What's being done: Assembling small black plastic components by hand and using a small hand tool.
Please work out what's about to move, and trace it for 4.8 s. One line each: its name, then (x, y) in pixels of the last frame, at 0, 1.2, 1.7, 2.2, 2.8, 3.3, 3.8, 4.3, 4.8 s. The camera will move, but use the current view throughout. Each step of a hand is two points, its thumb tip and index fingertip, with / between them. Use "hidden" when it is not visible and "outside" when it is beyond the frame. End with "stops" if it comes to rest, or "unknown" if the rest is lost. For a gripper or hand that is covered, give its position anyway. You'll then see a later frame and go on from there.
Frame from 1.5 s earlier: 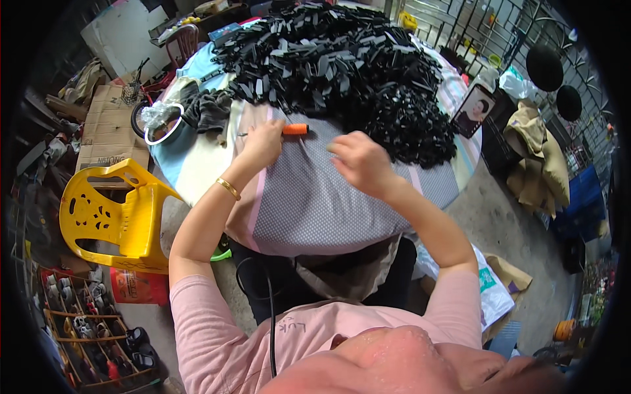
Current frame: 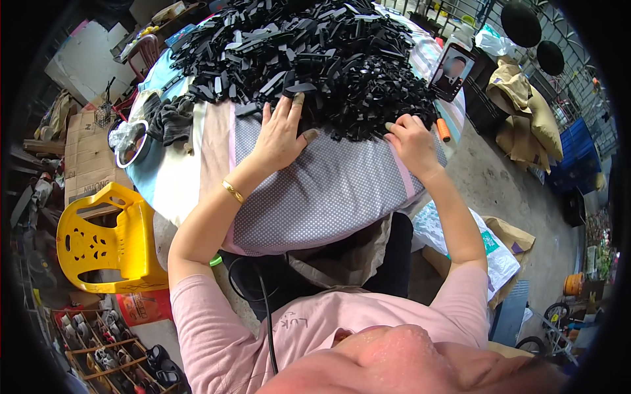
long black plastic part: hidden (307, 155) (322, 153) (327, 163) (329, 154) (348, 166) (349, 171) stops
long black plastic part: hidden hidden hidden hidden hidden (300, 134) (301, 137) (312, 139) (320, 145)
left hand: (313, 132)/(298, 94) (320, 166)/(321, 152) (322, 152)/(330, 139) (328, 154)/(333, 141) (325, 148)/(333, 134) (308, 145)/(300, 125) (305, 144)/(305, 131) (313, 140)/(321, 126) (318, 139)/(327, 125)
right hand: (388, 137)/(389, 129) (370, 157)/(371, 149) (362, 148)/(362, 140) (335, 152)/(341, 146) (334, 169)/(334, 153) (349, 175)/(351, 159) (369, 154)/(373, 148) (343, 139)/(337, 127) (330, 131)/(334, 125)

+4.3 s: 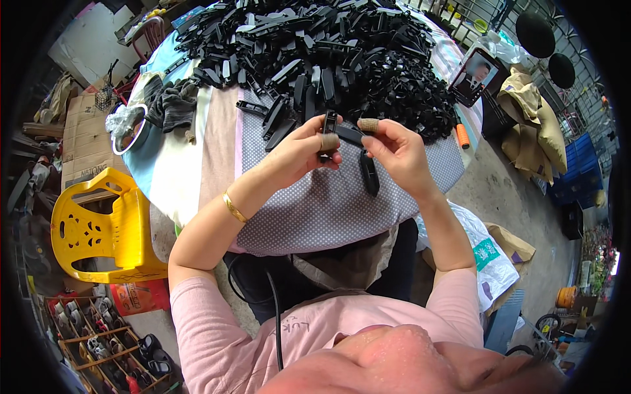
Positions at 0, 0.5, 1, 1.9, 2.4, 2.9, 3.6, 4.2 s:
long black plastic part: (328, 135) (338, 142) (340, 142) (330, 145) (336, 140) (335, 148) (342, 188) (343, 207)
left hand: (331, 136)/(340, 121) (339, 136)/(347, 121) (334, 134)/(338, 131) (328, 130)/(338, 126) (330, 136)/(332, 132) (331, 136)/(334, 138) (354, 186)/(354, 175) (359, 173)/(354, 159)
right hand: (365, 139)/(359, 124) (352, 128)/(356, 122) (342, 149)/(349, 150) (342, 141)/(348, 138) (345, 147)/(349, 146) (343, 155)/(354, 153) (388, 128)/(383, 126) (375, 166)/(375, 154)

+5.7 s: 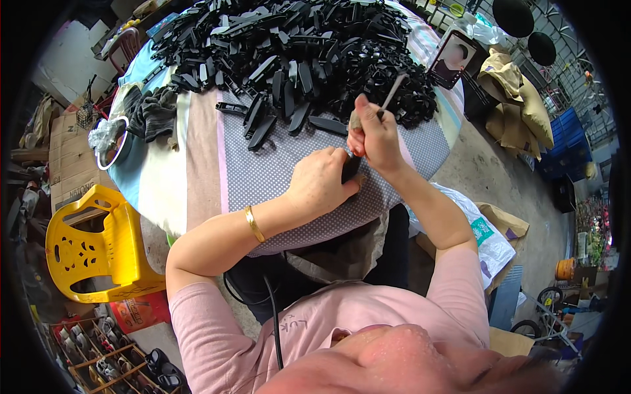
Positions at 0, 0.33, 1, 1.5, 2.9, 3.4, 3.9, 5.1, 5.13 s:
orange-handled screwdriver: (376, 118) (377, 119) (384, 111) (444, 133) (446, 112) stops
long black plastic part: (328, 126) (328, 126) (328, 126) (328, 126) (335, 128) (333, 128) (333, 136) (338, 138) (340, 138)
left hand: (356, 181)/(339, 166) (357, 184)/(342, 167) (393, 118)/(389, 115) (364, 211)/(367, 164) (330, 135)/(332, 120) (334, 136)/(329, 103) (332, 124)/(343, 110) (332, 134)/(334, 135) (334, 134)/(335, 135)
right hand: (366, 96)/(364, 130) (358, 104)/(364, 134) (373, 108)/(363, 113) (453, 119)/(445, 117) (382, 129)/(384, 123) (353, 132)/(351, 120) (351, 127)/(355, 122) (344, 151)/(350, 150) (347, 149)/(353, 149)

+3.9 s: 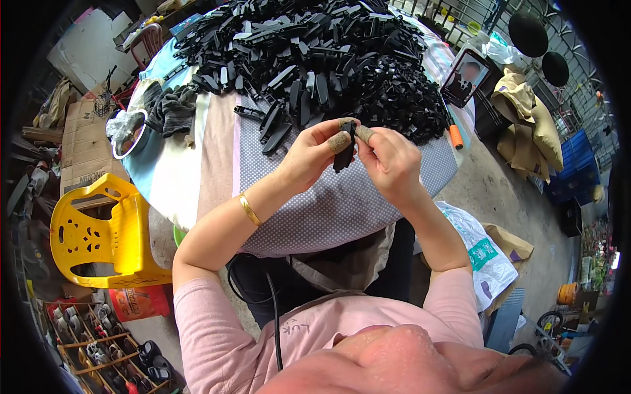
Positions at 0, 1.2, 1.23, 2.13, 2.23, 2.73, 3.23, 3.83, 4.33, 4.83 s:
long black plastic part: (344, 148) (349, 151) (351, 150) (338, 162) (340, 162) (355, 189) (352, 210) stops
long black plastic part: (313, 127) (313, 127) (313, 127) (313, 127) (313, 127) (313, 127) (323, 131) (335, 135) (342, 137) (343, 144)
left hand: (343, 136)/(355, 124) (344, 146)/(345, 147) (345, 146)/(347, 147) (342, 142)/(355, 144) (344, 137)/(357, 136) (365, 198)/(370, 170) (319, 132)/(310, 118) (329, 133)/(340, 115) (336, 123)/(354, 112) (342, 131)/(351, 121)
right hand: (361, 140)/(365, 136) (354, 163)/(360, 163) (357, 162)/(362, 161) (359, 164)/(366, 149) (361, 159)/(361, 147) (385, 148)/(381, 148) (378, 148)/(376, 140) (353, 142)/(350, 132) (371, 124)/(372, 118) (360, 134)/(365, 129)

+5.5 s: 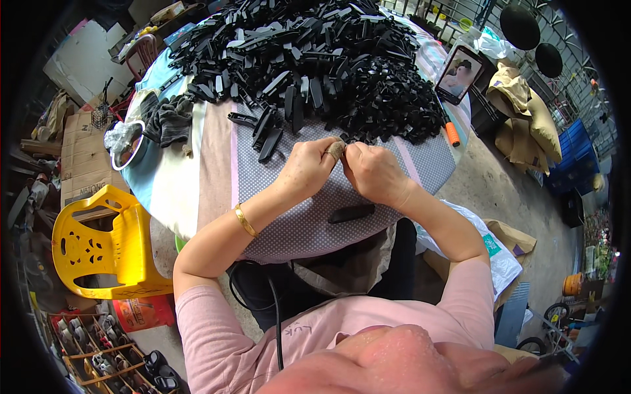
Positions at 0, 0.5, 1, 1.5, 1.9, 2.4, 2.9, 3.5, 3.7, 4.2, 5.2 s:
long black plastic part: (341, 154) (333, 158) (339, 174) (349, 197) stops
long black plastic part: hidden hidden hidden hidden (311, 135) (333, 143) (329, 145) (332, 142) (331, 139) (335, 153) (338, 157)
left hand: (335, 149)/(337, 151) (334, 140)/(338, 146) (346, 155)/(345, 143) (304, 148)/(286, 141) (299, 143)/(292, 138) (326, 143)/(329, 122) (324, 127)/(339, 125) (333, 136)/(342, 125) (333, 137)/(338, 129) (329, 148)/(327, 147) (341, 149)/(340, 135)
right hand: (345, 162)/(351, 160) (347, 161)/(355, 157) (349, 163)/(349, 151) (370, 144)/(374, 137) (378, 147)/(379, 140) (348, 142)/(343, 129) (342, 135)/(342, 129) (347, 133)/(351, 128) (345, 135)/(349, 130) (339, 160)/(346, 158) (347, 152)/(343, 140)

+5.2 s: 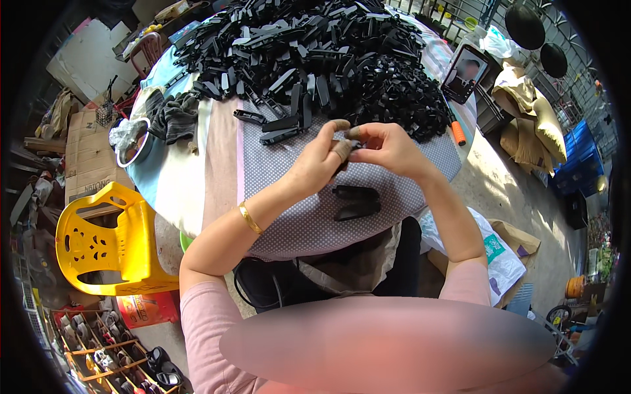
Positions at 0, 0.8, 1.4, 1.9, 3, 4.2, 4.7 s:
long black plastic part: (343, 156) (349, 187) stops
long black plastic part: (281, 124) (296, 125) (322, 134) (339, 140) (343, 146) (338, 161) (351, 187)
left hand: (346, 147)/(346, 134) (295, 133)/(289, 120) (318, 120)/(329, 113) (337, 137)/(346, 132) (339, 142)/(336, 144) (343, 143)/(350, 129) (324, 160)/(318, 137)
right hand: (353, 151)/(349, 139) (367, 152)/(370, 148) (372, 144)/(362, 136) (357, 131)/(357, 121) (349, 153)/(355, 152) (349, 152)/(345, 134) (372, 145)/(375, 140)

